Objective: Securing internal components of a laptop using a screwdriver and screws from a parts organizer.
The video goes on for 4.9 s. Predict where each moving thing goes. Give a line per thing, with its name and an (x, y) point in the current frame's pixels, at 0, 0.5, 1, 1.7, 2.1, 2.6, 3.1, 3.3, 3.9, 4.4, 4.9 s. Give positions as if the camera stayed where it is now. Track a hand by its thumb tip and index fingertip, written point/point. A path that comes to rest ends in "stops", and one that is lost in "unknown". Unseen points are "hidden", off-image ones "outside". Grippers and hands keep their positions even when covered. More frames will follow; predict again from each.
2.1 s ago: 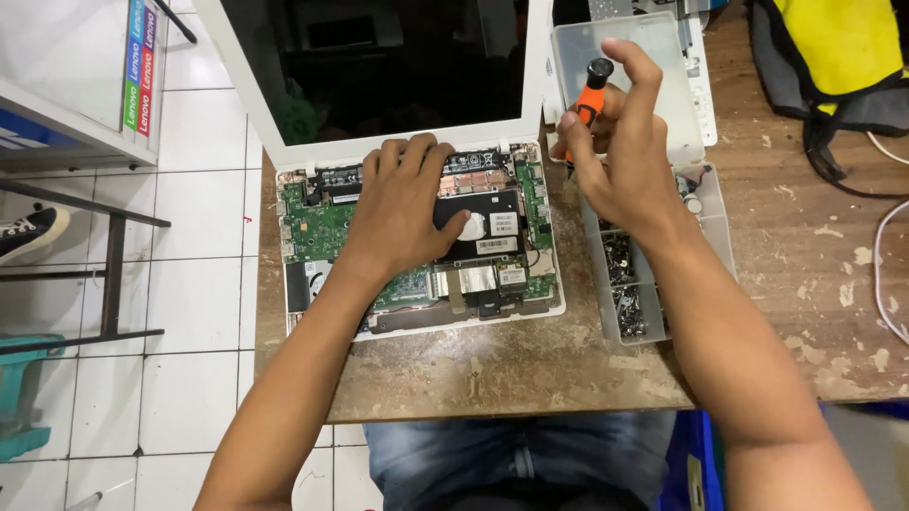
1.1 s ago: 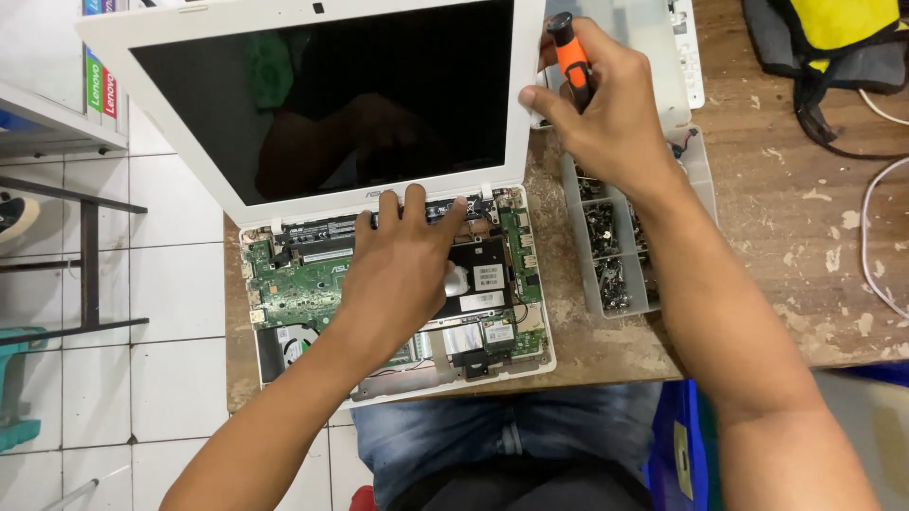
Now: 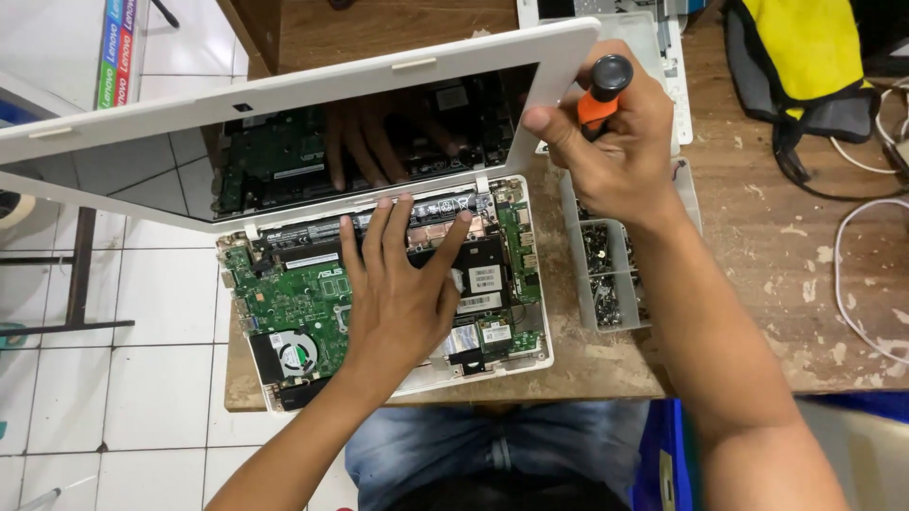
white ASUS laptop with exposed motherboard: (369, 224) (366, 221) (377, 228) (381, 232) (404, 223) (410, 224) (365, 226) (363, 227) (399, 213) (407, 214) (411, 210)
orange and black screwdriver: (598, 102) (626, 117) (632, 123) hidden hidden hidden hidden (617, 75) (590, 79) (712, 133) (725, 184)
left hand: (439, 267)/(464, 217) (458, 272)/(470, 212) (449, 269)/(462, 227) (242, 262)/(235, 216) (239, 276)/(224, 230) (230, 286)/(232, 270) (243, 270)/(229, 236) (249, 259)/(244, 230) (306, 235)/(264, 236) (503, 266)/(488, 240) (579, 219)/(602, 220)
right hand: (530, 110)/(555, 98) (558, 133)/(590, 101) (569, 134)/(616, 93) (620, 108)/(639, 150) (715, 77)/(697, 94) (743, 46)/(734, 80) (613, 45)/(612, 112) (579, 55)/(601, 83) (555, 62)/(566, 79) (718, 90)/(688, 118) (695, 183)/(690, 194)

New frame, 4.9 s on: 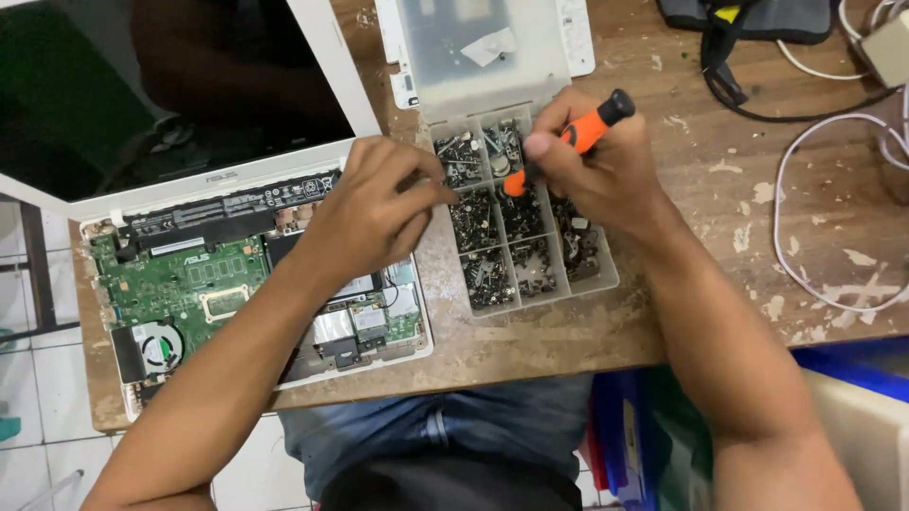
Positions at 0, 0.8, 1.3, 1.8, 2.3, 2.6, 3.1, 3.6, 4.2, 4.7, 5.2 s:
orange and black screwdriver: (571, 139) (541, 154) (561, 140) (567, 140) (580, 145) (580, 146) (582, 150) (565, 153) (378, 79) (325, 129) (319, 138)
left hand: (426, 197)/(448, 196) (440, 211)/(450, 205) (472, 228)/(462, 216) (483, 233)/(479, 211) (476, 216)/(466, 202) (475, 215)/(467, 205) (472, 212)/(466, 208) (456, 206)/(453, 201) (354, 227)/(334, 173) (324, 214)/(309, 201) (328, 225)/(328, 196)
right hand: (530, 143)/(536, 155) (496, 160)/(510, 173) (531, 129)/(537, 151) (539, 122)/(539, 149) (557, 127)/(551, 145) (556, 131)/(547, 149) (554, 135)/(548, 152) (522, 160)/(530, 156) (348, 98)/outside (324, 162)/(312, 95) (316, 166)/(303, 100)

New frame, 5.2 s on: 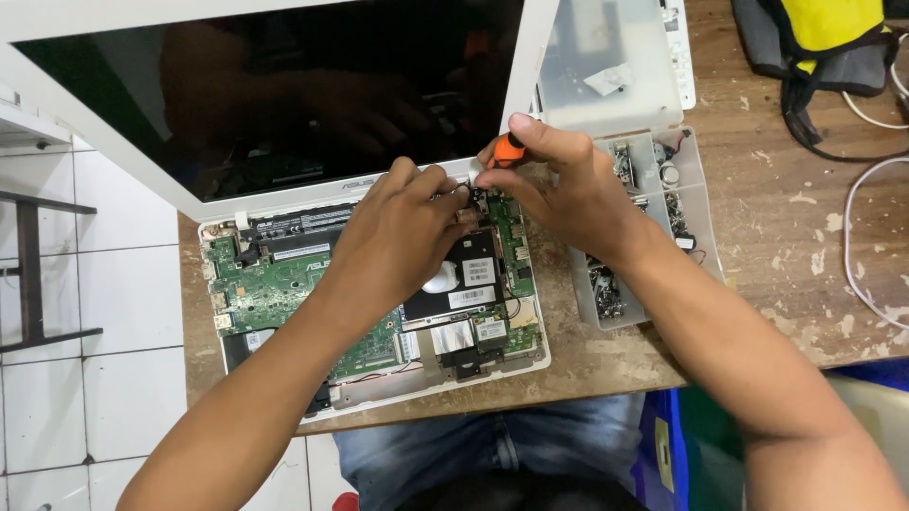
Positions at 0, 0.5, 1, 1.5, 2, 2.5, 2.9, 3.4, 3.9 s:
white ASUS laptop with exposed motherboard: (355, 216) (355, 216) (355, 216) (355, 216) (355, 216) (355, 216) (363, 213) (375, 209) (378, 215)
orange and black screwdriver: (506, 149) (502, 169) (580, 150) (761, 144) (701, 213) outside (811, 235) hidden hidden
clear plastic screw organizer: (628, 159) (628, 159) (628, 159) (628, 159) (628, 159) (628, 159) (628, 159) (631, 150) (656, 154)
left hand: (461, 233)/(461, 205) (460, 234)/(462, 209) (472, 224)/(459, 211) (517, 253)/(508, 218) (560, 256)/(549, 256) (628, 277)/(620, 232) (457, 326)/(446, 294) (313, 393)/(271, 365) (344, 415)/(265, 365)
right hand: (484, 175)/(513, 113) (482, 187)/(508, 138) (534, 153)/(619, 100) (619, 147)/(731, 72) (586, 218)/(677, 140) (724, 146)/(729, 107) (698, 164)/(696, 147) (684, 84)/(678, 88) (727, 105)/(724, 90)

